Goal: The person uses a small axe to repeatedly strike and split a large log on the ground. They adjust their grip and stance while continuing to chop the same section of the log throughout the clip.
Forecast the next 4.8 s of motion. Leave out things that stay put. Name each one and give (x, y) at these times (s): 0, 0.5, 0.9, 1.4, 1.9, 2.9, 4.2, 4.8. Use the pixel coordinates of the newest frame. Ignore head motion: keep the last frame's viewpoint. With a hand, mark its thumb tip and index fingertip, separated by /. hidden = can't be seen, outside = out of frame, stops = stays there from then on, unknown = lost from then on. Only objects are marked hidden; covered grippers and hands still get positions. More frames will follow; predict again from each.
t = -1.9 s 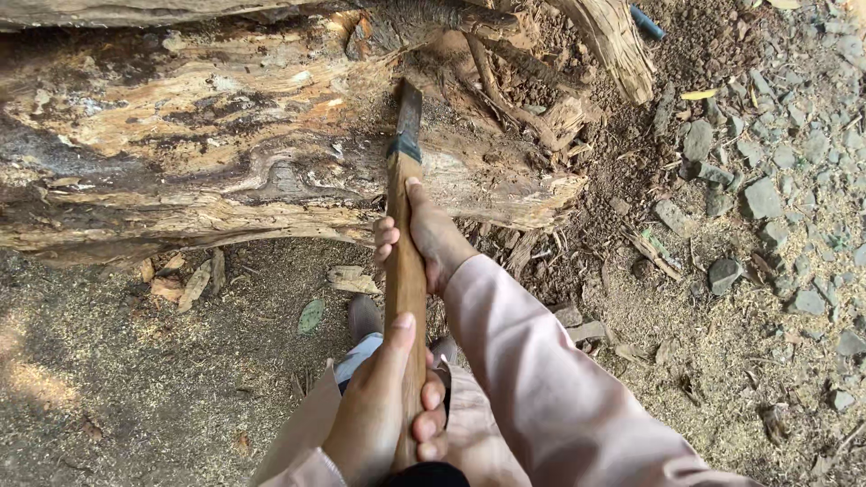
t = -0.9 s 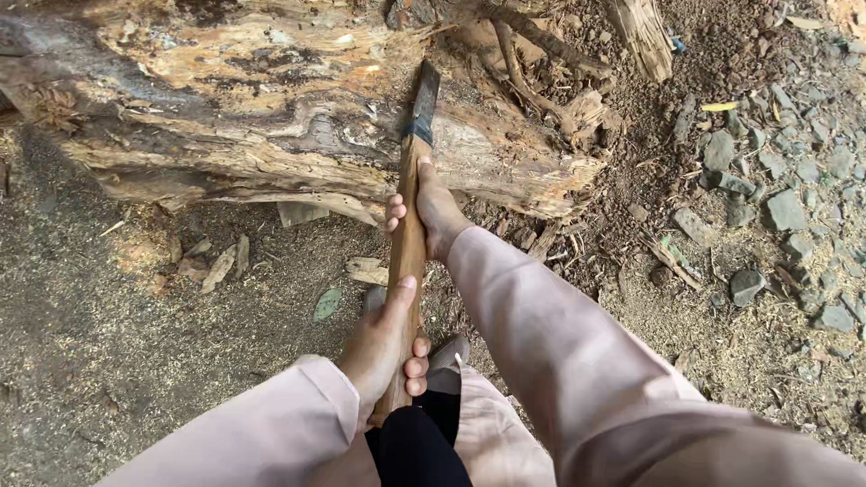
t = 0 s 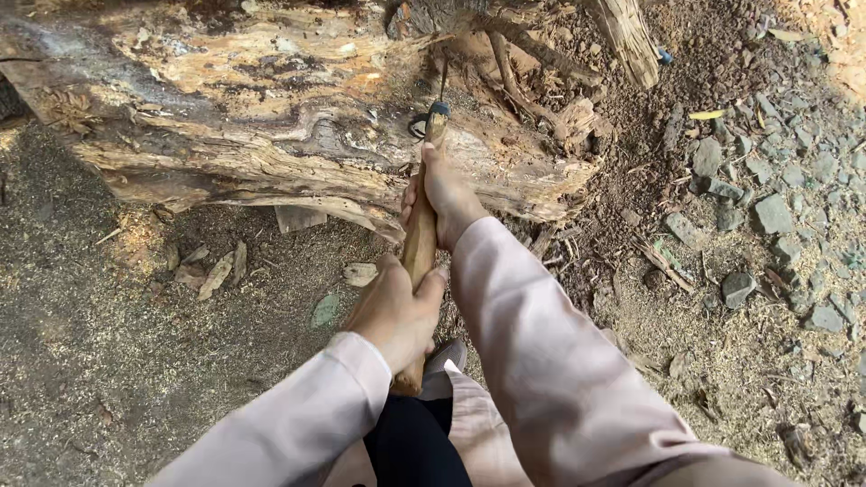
wooden-handled chopping tool (small axe): (424, 216) (421, 176) (425, 127) (441, 157) (418, 171) (437, 130) (403, 201) (436, 173)
left hand: (441, 277)/(397, 284) (446, 148)/(457, 186) (442, 144)/(436, 181) (432, 181)/(452, 207) (418, 221)/(422, 254) (442, 139)/(434, 157) (382, 229)/(397, 284) (411, 190)/(430, 239)
right hand: (433, 151)/(415, 179) (451, 96)/(421, 115) (449, 65)/(429, 88) (465, 75)/(439, 103) (460, 115)/(421, 133) (460, 80)/(439, 103) (420, 146)/(412, 167) (429, 101)/(425, 125)

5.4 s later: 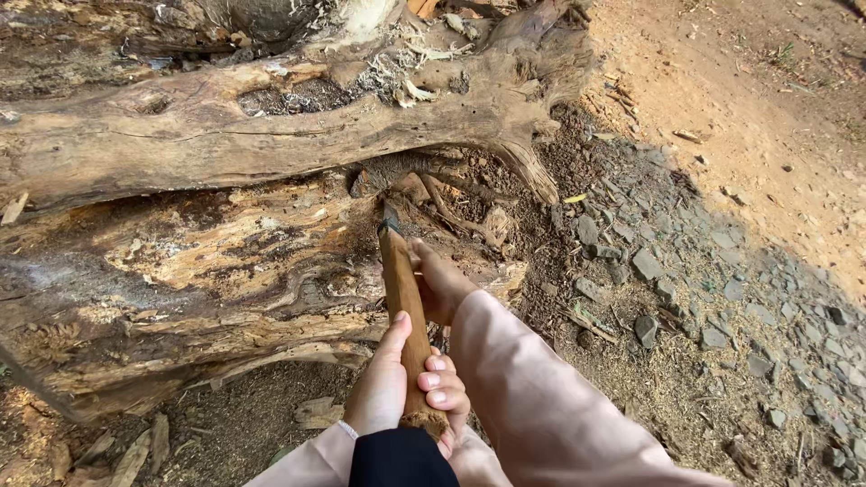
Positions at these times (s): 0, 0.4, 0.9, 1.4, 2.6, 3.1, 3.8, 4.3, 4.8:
wooden-handled chopping tool (small axe): (402, 295) (367, 304) (368, 290) (390, 320) (411, 279) (412, 339) (391, 339) (415, 324) (398, 321)
left hand: (397, 316)/(424, 359) (354, 330)/(375, 377) (366, 317)/(371, 357) (411, 342)/(397, 384) (417, 284)/(431, 316) (430, 368)/(454, 414) (393, 364)/(420, 411) (448, 341)/(457, 386) (406, 342)/(435, 386)
right hand: (418, 243)/(395, 275) outside outside (449, 320)/(415, 345) (388, 224)/(388, 243) (390, 264)/(386, 281) (372, 257)/(369, 283) (394, 242)/(388, 267) (379, 252)/(377, 270)

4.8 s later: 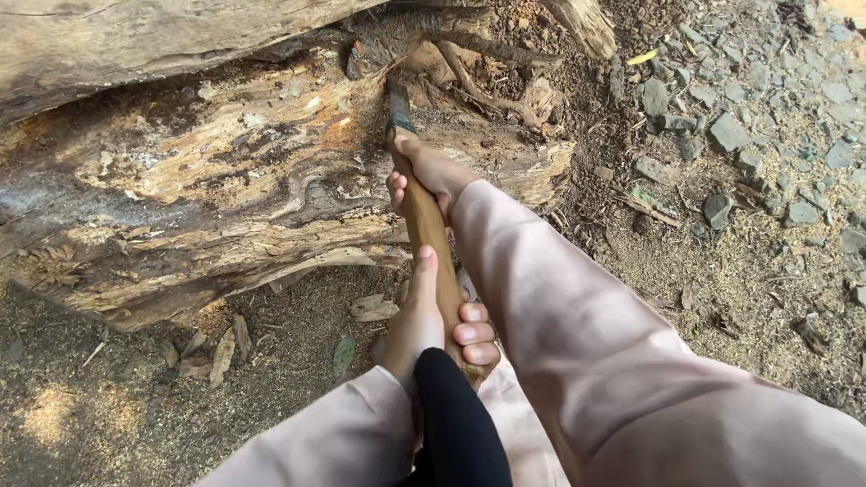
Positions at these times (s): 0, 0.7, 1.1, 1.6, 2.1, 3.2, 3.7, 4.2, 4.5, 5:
wooden-handled chopping tool (small axe): (424, 216) (428, 207) (412, 228) (415, 227) (433, 208) (446, 189) (416, 169) (433, 146) (426, 209) (436, 224)
left hand: (428, 237)/(465, 282) (453, 233)/(456, 277) (401, 253)/(438, 298) (404, 249)/(439, 294) (435, 232)/(467, 273) (454, 191)/(484, 235) (398, 163)/(425, 200) (430, 150)/(448, 187) (445, 242)/(452, 274) (469, 255)/(472, 282)
right hand: (398, 141)/(399, 163) (422, 112)/(408, 138) (401, 142)/(396, 159) (405, 139)/(394, 157) (426, 142)/(406, 155) (433, 124)/(419, 137) (423, 122)/(403, 136) (430, 107)/(417, 120) (419, 139)/(406, 155) (430, 138)/(407, 157)

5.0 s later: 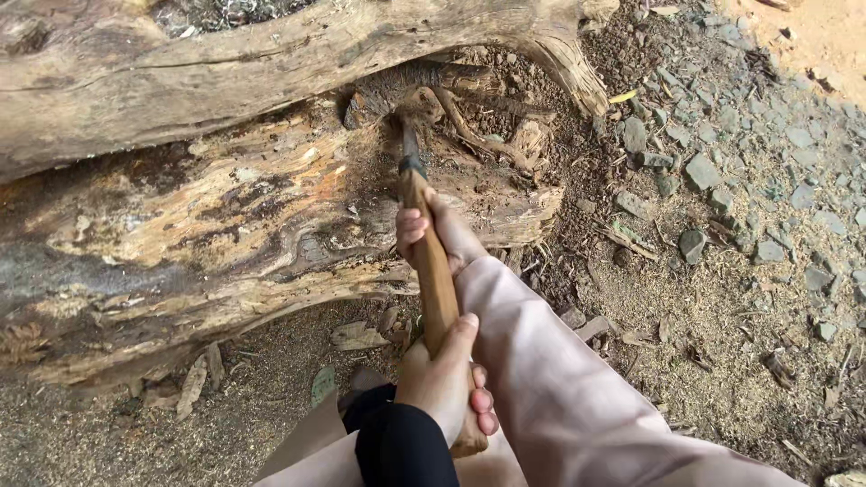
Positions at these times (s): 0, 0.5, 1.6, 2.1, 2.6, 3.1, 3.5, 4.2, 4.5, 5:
wooden-handled chopping tool (small axe): (432, 271) (417, 233) (428, 267) (438, 253) (442, 255) (439, 224) (426, 224) (414, 239) (437, 230) (400, 205)
left hand: (467, 310)/(469, 336) (421, 267)/(455, 306) (424, 304)/(453, 345) (449, 286)/(471, 328) (468, 291)/(472, 326) (463, 244)/(470, 295) (428, 238)/(453, 277) (412, 269)/(442, 301) (440, 260)/(472, 301) (394, 231)/(417, 269)
right hand: (427, 180)/(404, 199) (406, 168)/(389, 184) (427, 192)/(410, 208) (432, 182)/(416, 198) (437, 179)/(427, 189) (427, 160)/(419, 161) (417, 162)/(403, 174) (409, 172)/(395, 190) (428, 167)/(411, 186) (401, 144)/(382, 157)

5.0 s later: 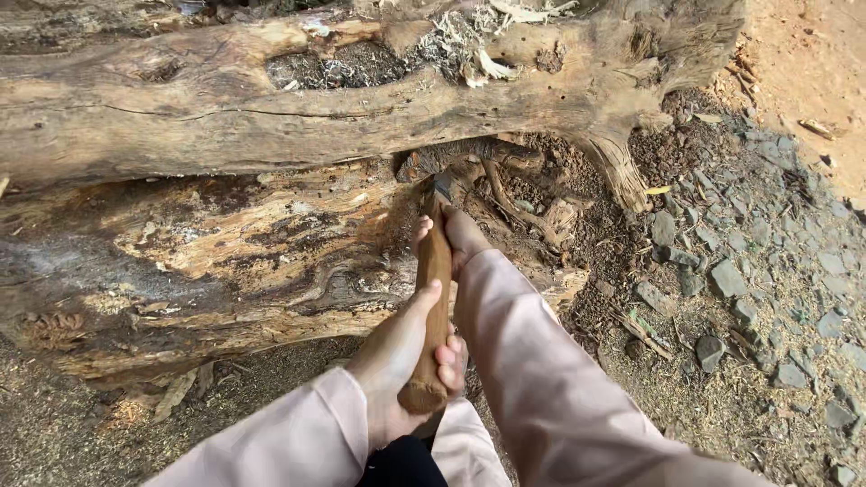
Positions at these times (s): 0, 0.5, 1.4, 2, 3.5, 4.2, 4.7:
wooden-handled chopping tool (small axe): (433, 264) (444, 244) (463, 284) (450, 256) (405, 378) (396, 353) (374, 352)
left hand: (426, 291)/(441, 332) (444, 256)/(466, 293) (475, 315)/(499, 351) (462, 262)/(483, 296) outside (450, 461)/(443, 486) (422, 449)/(435, 481)
right hand: (443, 205)/(424, 213) (441, 197)/(429, 209) (446, 222)/(427, 238) (438, 192)/(424, 213) (395, 271)/(392, 306) (380, 224)/(374, 261) (349, 233)/(347, 259)

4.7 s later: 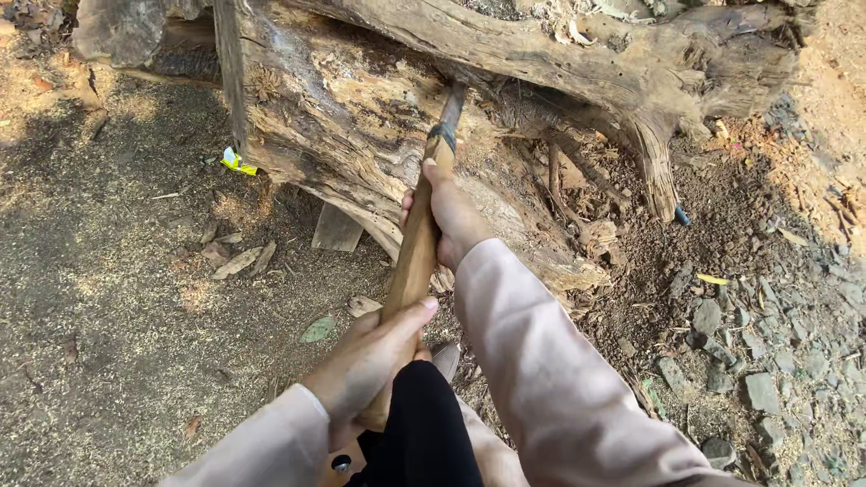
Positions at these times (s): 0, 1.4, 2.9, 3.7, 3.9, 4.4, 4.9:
wooden-handled chopping tool (small axe): (417, 243) (412, 246) (409, 229) (399, 220) (427, 217) (444, 260) (447, 249)
left hand: (427, 305)/(425, 342) (408, 295)/(424, 323) (387, 384)/(371, 377) (408, 288)/(403, 296) (448, 292)/(436, 296) (423, 366)/(412, 360) (428, 328)/(416, 320)
right hand: (432, 163)/(422, 184) (424, 167)/(417, 191) (395, 212)/(414, 227) (389, 177)/(396, 179) (413, 165)/(422, 166) (454, 201)/(450, 224) (491, 188)/(471, 204)

